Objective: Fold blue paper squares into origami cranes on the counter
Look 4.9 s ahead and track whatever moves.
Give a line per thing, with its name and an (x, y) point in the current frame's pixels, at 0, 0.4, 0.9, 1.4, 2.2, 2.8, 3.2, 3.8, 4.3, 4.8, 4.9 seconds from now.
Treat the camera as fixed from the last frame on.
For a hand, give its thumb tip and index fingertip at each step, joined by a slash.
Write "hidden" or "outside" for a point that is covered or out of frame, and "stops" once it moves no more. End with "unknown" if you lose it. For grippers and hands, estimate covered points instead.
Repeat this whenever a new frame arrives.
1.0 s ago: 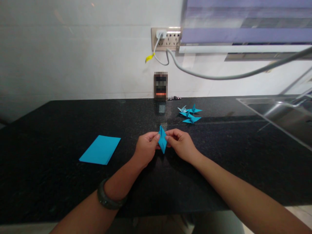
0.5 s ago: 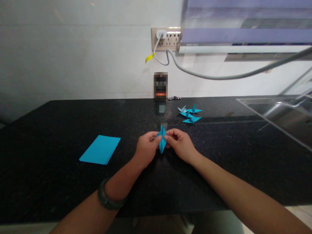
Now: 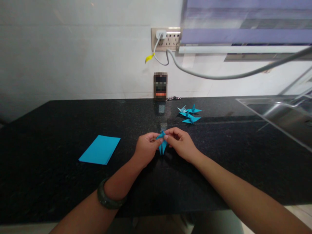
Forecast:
left hand: (166, 139)/(164, 138) (168, 143)/(167, 143) (168, 144)/(167, 145) (168, 144)/(166, 145) (167, 142)/(166, 143) (168, 144)/(166, 145) (168, 142)/(165, 145) (169, 143)/(166, 146) (168, 144)/(166, 146) (165, 137)/(163, 137) (164, 136)/(162, 136)
right hand: (164, 137)/(164, 135) (167, 138)/(164, 135) (168, 136)/(166, 137) (167, 136)/(165, 138) (161, 138)/(163, 139) (162, 138)/(163, 139) (161, 140)/(161, 137) (163, 137)/(162, 139) (169, 128)/(164, 139) (163, 134)/(169, 140) (161, 137)/(167, 144)

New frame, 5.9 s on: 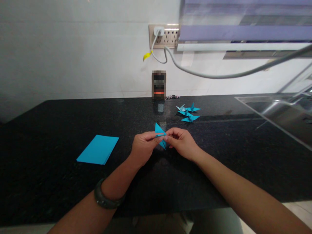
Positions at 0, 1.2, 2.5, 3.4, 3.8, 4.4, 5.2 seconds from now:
partly folded blue origami paper: (160, 135) (161, 137) (162, 139) (166, 140) (177, 128) (165, 135) (162, 139)
left hand: (164, 138)/(164, 136) (163, 136)/(162, 135) (162, 139)/(163, 141) (169, 141)/(170, 146) (168, 141)/(167, 147) (164, 135)/(164, 139) (161, 138)/(161, 141)
right hand: (162, 138)/(165, 139) (164, 136)/(164, 135) (164, 137)/(160, 138) (167, 130)/(168, 137) (180, 119)/(181, 126) (168, 131)/(172, 137) (164, 139)/(165, 141)

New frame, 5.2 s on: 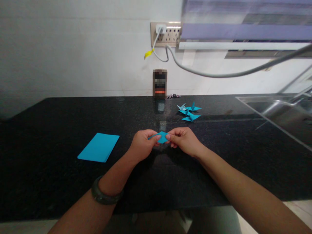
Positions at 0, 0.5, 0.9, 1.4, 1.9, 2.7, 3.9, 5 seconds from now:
partly folded blue origami paper: (162, 137) (162, 128) (160, 134) (162, 137) (161, 136) (157, 134) (160, 132) (160, 131)
left hand: (161, 136)/(161, 140) (155, 126)/(155, 129) (163, 133)/(163, 134) (164, 137)/(164, 137) (164, 137)/(165, 139) (160, 130)/(160, 135) (154, 124)/(159, 133) (162, 132)/(162, 139)
right hand: (165, 137)/(166, 140) (167, 130)/(166, 132) (167, 134)/(166, 132) (167, 135)/(167, 135) (167, 135)/(166, 138) (163, 141)/(158, 136) (166, 132)/(167, 137) (164, 135)/(162, 138)

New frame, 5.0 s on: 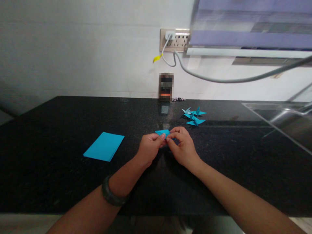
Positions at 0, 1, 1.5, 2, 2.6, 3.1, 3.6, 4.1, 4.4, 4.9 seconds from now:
partly folded blue origami paper: (165, 134) (169, 134) (168, 133) (170, 139) (165, 133) (167, 138) (167, 139) (167, 142) stops
left hand: (167, 135)/(167, 142) (168, 138)/(169, 136) (166, 136)/(167, 136) (168, 138)/(168, 140) (164, 133)/(163, 134) (169, 137)/(166, 135) (169, 139)/(169, 138) (169, 140)/(168, 140) stops

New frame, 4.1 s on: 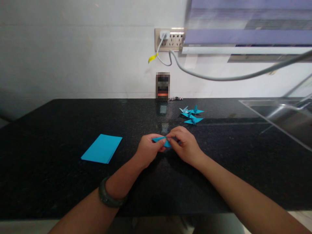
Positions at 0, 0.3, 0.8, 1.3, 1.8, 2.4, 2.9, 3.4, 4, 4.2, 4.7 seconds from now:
left hand: (167, 140)/(166, 139) (168, 142)/(167, 141) (167, 141)/(165, 140) (167, 146)/(168, 148) (166, 146)/(168, 148) (167, 142)/(165, 141) (166, 142)/(165, 141) (167, 138)/(164, 142) (166, 136)/(163, 142) (166, 138)/(163, 141) (167, 139)/(165, 140)
right hand: (170, 138)/(167, 139) (170, 140)/(170, 141) (169, 143)/(166, 144) (171, 146)/(170, 146) (170, 146)/(169, 147) (171, 141)/(169, 142) (170, 144)/(167, 145) (170, 143)/(167, 145) (170, 141)/(167, 144) (169, 144)/(165, 145) (166, 140)/(167, 145)

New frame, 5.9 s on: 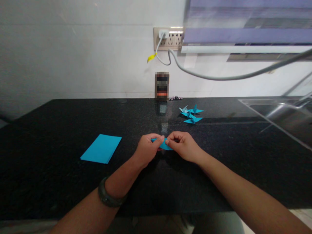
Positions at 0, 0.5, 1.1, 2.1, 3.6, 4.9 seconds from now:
partly folded blue origami paper: (165, 144) (165, 142) (163, 138) (164, 134) (167, 139) (162, 135)
left hand: (166, 137)/(165, 142) (166, 137)/(163, 138) (166, 135)/(165, 138) (165, 138)/(165, 133) (167, 137)/(166, 135) (163, 134)/(165, 138)
right hand: (166, 141)/(168, 145) (167, 140)/(168, 143) (166, 138)/(167, 140) (166, 137)/(167, 139) (169, 133)/(168, 133) (167, 140)/(166, 140)

